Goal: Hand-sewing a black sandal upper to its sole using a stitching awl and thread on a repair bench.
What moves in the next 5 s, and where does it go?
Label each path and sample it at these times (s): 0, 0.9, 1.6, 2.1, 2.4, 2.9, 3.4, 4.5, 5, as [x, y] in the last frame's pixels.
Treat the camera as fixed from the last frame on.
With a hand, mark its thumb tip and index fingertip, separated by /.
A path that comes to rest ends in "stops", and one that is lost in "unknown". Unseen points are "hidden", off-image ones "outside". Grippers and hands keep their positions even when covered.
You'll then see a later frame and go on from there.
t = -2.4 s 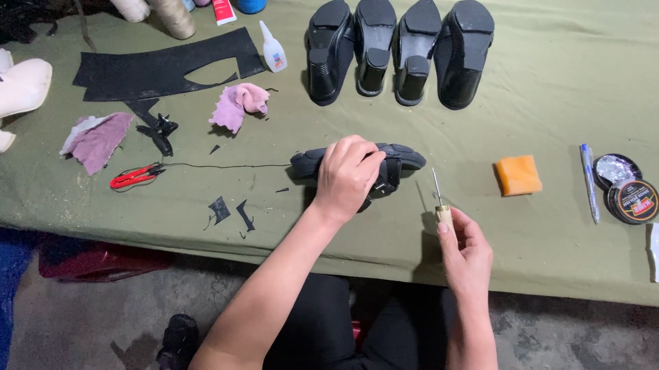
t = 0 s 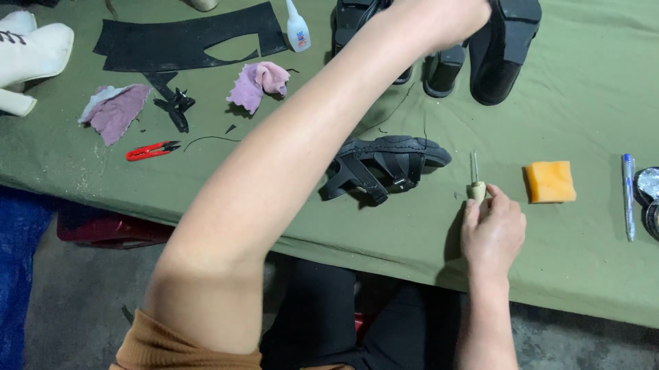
wooden-handled stitching awl: [477, 189] hidden [485, 216] [485, 216] [485, 216] [485, 216] [477, 194] [479, 197] [488, 196]
right hand: [471, 202]/[487, 190] [421, 142]/[431, 137] [441, 139]/[438, 142] [441, 136]/[438, 140] [442, 136]/[439, 140] [446, 136]/[443, 140] [475, 185]/[486, 177] [480, 221]/[495, 207] [509, 224]/[502, 204]

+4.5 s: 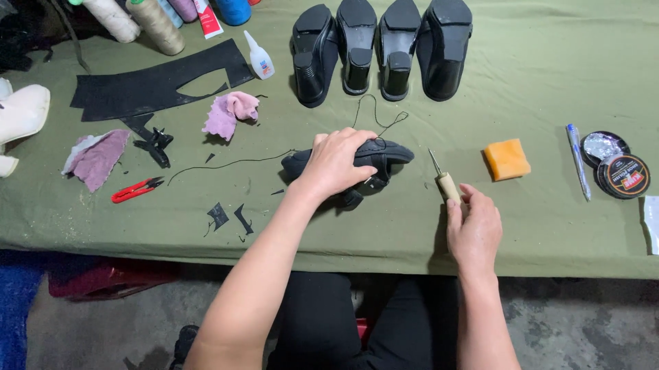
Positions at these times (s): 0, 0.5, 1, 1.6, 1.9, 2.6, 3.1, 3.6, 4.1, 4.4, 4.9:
wooden-handled stitching awl: [445, 182] [450, 179] [445, 185] [435, 200] [443, 198] [437, 193] [402, 198] [400, 194] [395, 193] [393, 192] [389, 193]
left hand: [372, 172]/[375, 137] [379, 169]/[379, 131] [379, 166]/[385, 132] [378, 165]/[384, 137] [387, 172]/[387, 140] [386, 165]/[383, 135] [377, 150]/[376, 124] [379, 150]/[378, 134] [378, 149]/[378, 138] [377, 150]/[378, 138] [370, 146]/[375, 135]
right hand: [450, 203]/[461, 189] [472, 200]/[463, 183] [433, 210]/[446, 190] [423, 215]/[428, 197] [426, 212]/[445, 198] [439, 202]/[444, 189] [407, 208]/[407, 193] [405, 199]/[398, 183] [402, 198]/[393, 184] [400, 197]/[390, 182] [394, 197]/[384, 185]

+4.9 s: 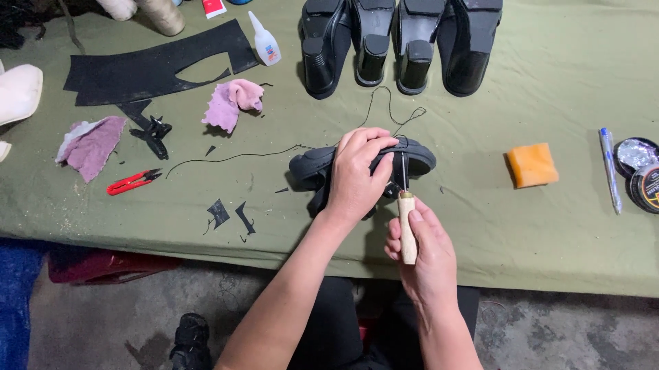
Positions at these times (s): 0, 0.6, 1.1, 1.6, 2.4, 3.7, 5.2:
black sandal: [361, 170] [363, 173] [361, 176] [362, 183] stops
wooden-handled stitching awl: [406, 206] [405, 207] [420, 213] [425, 221] [424, 222] [415, 219] [428, 225]
left hand: [387, 152]/[394, 140] [380, 151]/[395, 141] [392, 160]/[396, 142] [395, 170]/[398, 152] [396, 172]/[401, 154] stops
right hand: [412, 211]/[401, 195] [410, 212]/[402, 197] [423, 219]/[415, 200] [431, 228]/[419, 211] [432, 229]/[421, 212] [416, 230]/[422, 208] [434, 230]/[422, 214]

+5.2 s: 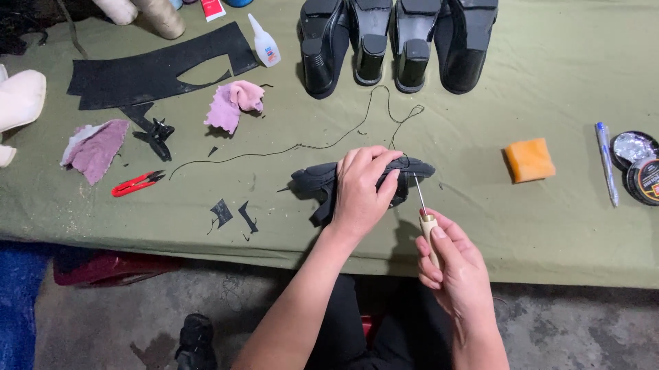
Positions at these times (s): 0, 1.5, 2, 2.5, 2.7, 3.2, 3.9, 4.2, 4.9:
wooden-handled stitching awl: [427, 222] [426, 219] [413, 217] [402, 215] [404, 214] [420, 224] [419, 223] [420, 221] [415, 216]
right hand: [433, 227]/[421, 211] [434, 228]/[419, 215] [417, 223]/[410, 209] [399, 224]/[406, 205] [406, 222]/[402, 205] [428, 230]/[418, 215] [424, 229]/[413, 216] [427, 229]/[417, 214] [416, 226]/[416, 207]

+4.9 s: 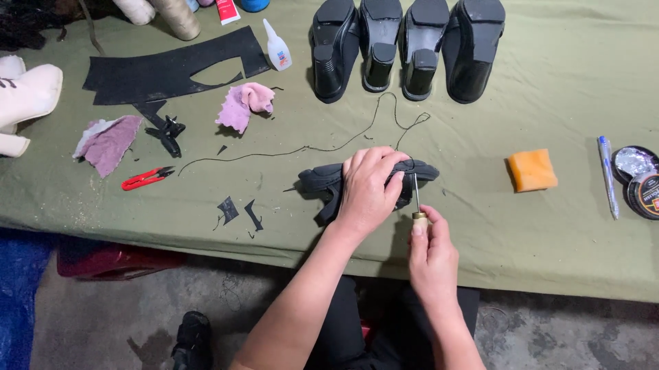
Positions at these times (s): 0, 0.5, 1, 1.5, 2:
black sandal: [368, 184] [367, 180] [365, 175] [367, 170] [367, 165]
wooden-handled stitching awl: [419, 218] [413, 213] [413, 204] [411, 194] [413, 186]
left hand: [399, 175]/[405, 159] [400, 170]/[404, 155] [398, 163]/[401, 147] [398, 153]/[402, 137] [398, 145]/[401, 130]
right hand: [420, 227]/[421, 210] [415, 220]/[417, 204] [414, 209]/[416, 192] [408, 201]/[419, 185] [414, 188]/[417, 174]

